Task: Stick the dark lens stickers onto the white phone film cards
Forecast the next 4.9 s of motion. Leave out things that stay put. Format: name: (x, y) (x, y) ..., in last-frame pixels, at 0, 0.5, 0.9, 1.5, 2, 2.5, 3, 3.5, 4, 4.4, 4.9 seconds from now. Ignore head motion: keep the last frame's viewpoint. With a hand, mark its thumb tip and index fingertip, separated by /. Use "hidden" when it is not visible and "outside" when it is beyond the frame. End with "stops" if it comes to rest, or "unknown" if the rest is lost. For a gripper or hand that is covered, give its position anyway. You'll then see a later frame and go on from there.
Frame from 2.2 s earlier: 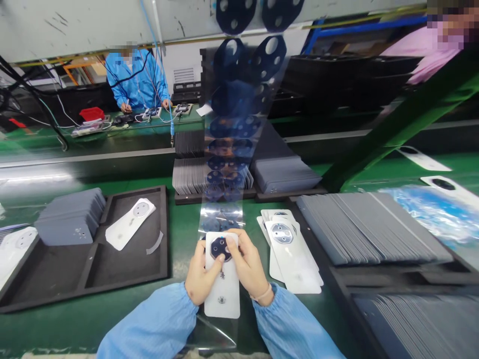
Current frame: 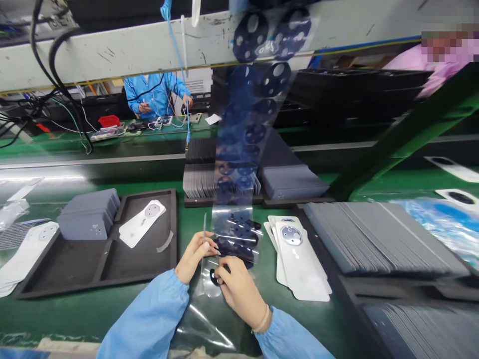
white phone film card: (204, 249) (203, 253) (216, 270) (220, 273) (221, 274) (223, 276) (222, 276) (222, 278) (221, 278) stops
dark round lens sticker: (218, 275) (231, 245) (231, 242) (221, 249) stops
left hand: (209, 242)/(212, 235) (217, 257)/(204, 237) (225, 253)/(215, 245) (221, 260)/(218, 241) (221, 261)/(218, 241) (217, 258)/(217, 242) (217, 256)/(216, 242) (217, 255)/(216, 240) (218, 260)/(216, 240) (218, 260)/(216, 239) (215, 255)/(215, 241)
right hand: (224, 277)/(215, 279) (235, 239)/(242, 242) (230, 236)/(239, 244) (221, 245)/(229, 253) (221, 245)/(229, 253) (221, 246)/(230, 256) (220, 247)/(228, 256) (224, 246)/(234, 255) (221, 247)/(230, 256) (220, 247)/(229, 255) (220, 249)/(225, 256)

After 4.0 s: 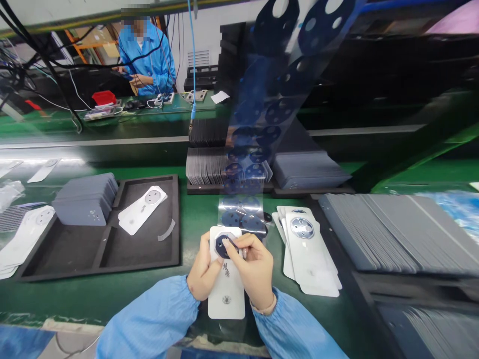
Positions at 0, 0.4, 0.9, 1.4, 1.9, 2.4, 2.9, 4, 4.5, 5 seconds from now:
white phone film card: (226, 273) (225, 273) (224, 270) (227, 271) (226, 277) (266, 298) (305, 247) (316, 251) stops
white phone film card: (143, 209) (143, 209) (143, 209) (143, 209) (143, 209) (143, 209) (143, 209) (140, 207) (134, 265) (125, 348)
dark round lens sticker: (226, 245) (226, 245) (224, 244) (227, 250) (226, 247) (259, 264) (297, 222) (308, 227) stops
clear backing strip of dark lens stickers: (249, 155) (249, 155) (249, 155) (249, 155) (249, 155) (249, 155) (249, 155) (252, 157) (251, 161) (257, 163)
left hand: (223, 253)/(221, 231) (222, 254)/(221, 231) (220, 247)/(220, 232) (224, 255)/(219, 237) (223, 244)/(222, 235) (263, 282)/(251, 254) (188, 213)/(180, 200) (155, 211)/(137, 197) unknown
right hand: (226, 240)/(236, 250) (225, 240)/(235, 249) (225, 242)/(230, 249) (225, 239)/(233, 228) (234, 249)/(235, 223) (273, 261)/(272, 247) (290, 261)/(315, 235) (290, 251)/(289, 245) (298, 241)/(296, 234) (292, 236)/(296, 232)

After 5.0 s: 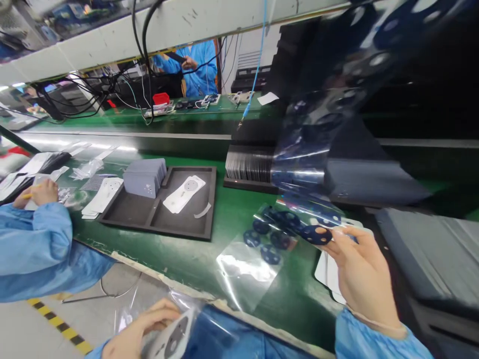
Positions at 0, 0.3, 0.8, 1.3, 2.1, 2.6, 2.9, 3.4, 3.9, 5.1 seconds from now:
white phone film card: (166, 280) (158, 316) (161, 307) (144, 262) (217, 200) (240, 210) (249, 225) (254, 231) (252, 232) (263, 245)
dark round lens sticker: hidden hidden hidden hidden hidden hidden hidden (305, 212) (298, 216) (270, 225)
clear backing strip of dark lens stickers: (303, 160) (292, 164) (290, 163) (286, 172) (293, 159) (290, 152) (289, 153) (289, 154) (297, 152) (297, 152)
right hand: (331, 227)/(336, 229) (319, 223)/(324, 224) (209, 290)/(197, 269) (197, 301)/(180, 283) (253, 258)/(252, 236) (298, 223)/(294, 206) (306, 215)/(298, 215) (304, 215)/(300, 217) (297, 218)/(307, 218) (275, 222)/(282, 229)

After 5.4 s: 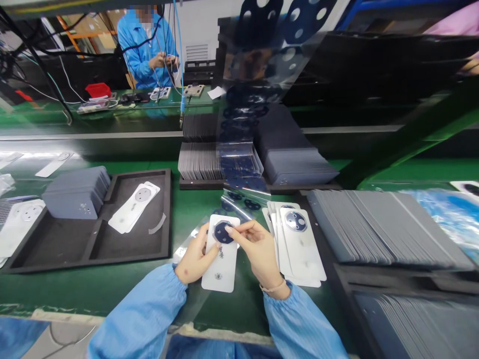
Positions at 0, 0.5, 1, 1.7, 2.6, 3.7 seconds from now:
right hand: (228, 228)/(236, 233) (227, 228)/(235, 233) (227, 228)/(235, 233) (227, 229)/(235, 232) (227, 229)/(235, 234) (224, 236)/(226, 213)

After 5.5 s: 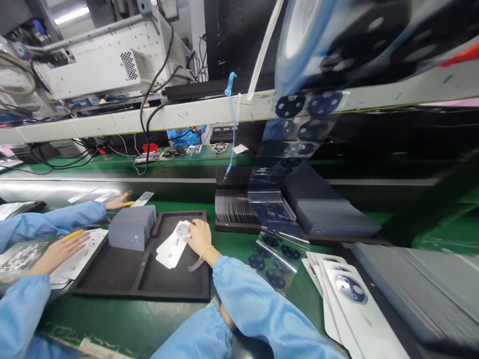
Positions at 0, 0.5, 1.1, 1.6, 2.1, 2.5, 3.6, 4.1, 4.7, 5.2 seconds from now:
white phone film card: (176, 243) (176, 243) (256, 302) (253, 298) (252, 297) (251, 306) (264, 302) (268, 296) stops
dark round lens sticker: hidden hidden hidden hidden (277, 263) (278, 263) (268, 275) (262, 275) stops
clear backing strip of dark lens stickers: (268, 184) (268, 184) (268, 184) (271, 187) (263, 190) (270, 191) stops
right hand: (183, 240)/(189, 225) (179, 232)/(188, 223) (262, 263)/(259, 255) (277, 244)/(273, 246) (265, 259)/(269, 262) (280, 268)/(275, 270) (273, 276)/(284, 284) (267, 275)/(277, 288) stops

